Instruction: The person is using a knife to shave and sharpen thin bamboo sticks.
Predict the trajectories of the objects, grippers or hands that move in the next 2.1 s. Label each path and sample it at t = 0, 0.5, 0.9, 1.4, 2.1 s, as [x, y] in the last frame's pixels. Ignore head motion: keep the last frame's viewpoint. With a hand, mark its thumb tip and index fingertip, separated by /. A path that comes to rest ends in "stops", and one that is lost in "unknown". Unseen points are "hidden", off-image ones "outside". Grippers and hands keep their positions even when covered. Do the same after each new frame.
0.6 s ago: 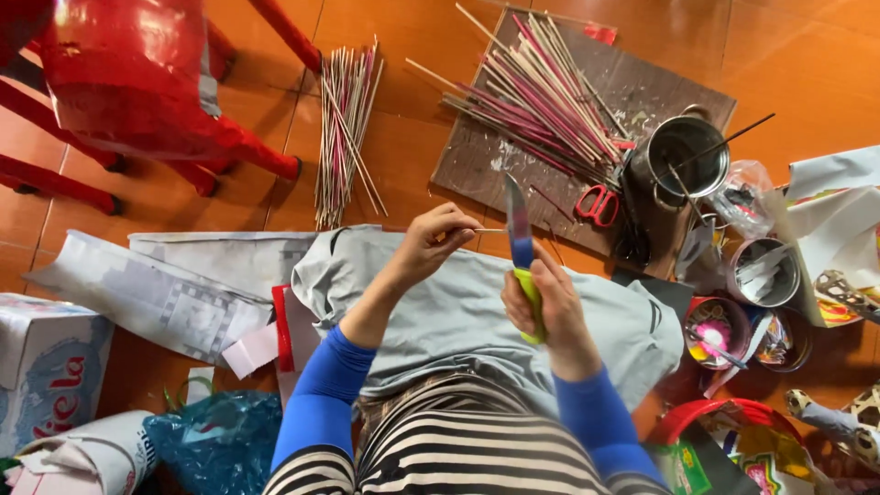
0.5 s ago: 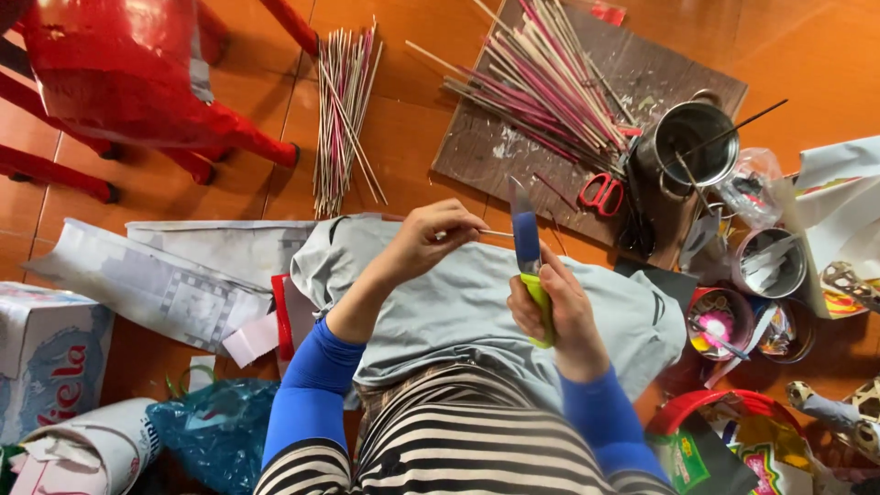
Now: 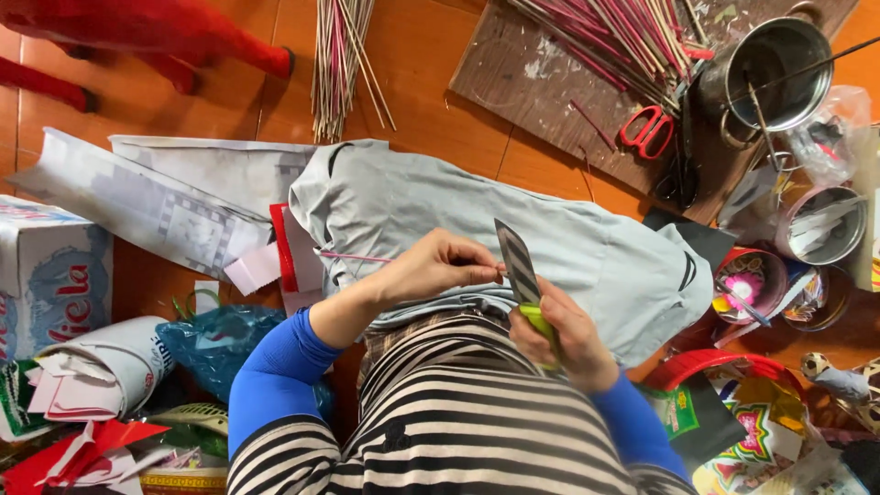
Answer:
knife with lime-green handle: [525, 290] [523, 296] [534, 277] [513, 264] [527, 225]
thin bamboo stick with pink end: [410, 263] [410, 264] [434, 252] [477, 251] [513, 207]
left hand: [493, 276]/[502, 277] [500, 289]/[505, 287] [489, 269]/[494, 273] [497, 255]/[493, 266] [506, 231]/[513, 192]
right hand: [545, 299]/[504, 282] [544, 305]/[511, 280] [551, 281]/[511, 252] [542, 272]/[501, 239] [542, 233]/[513, 215]

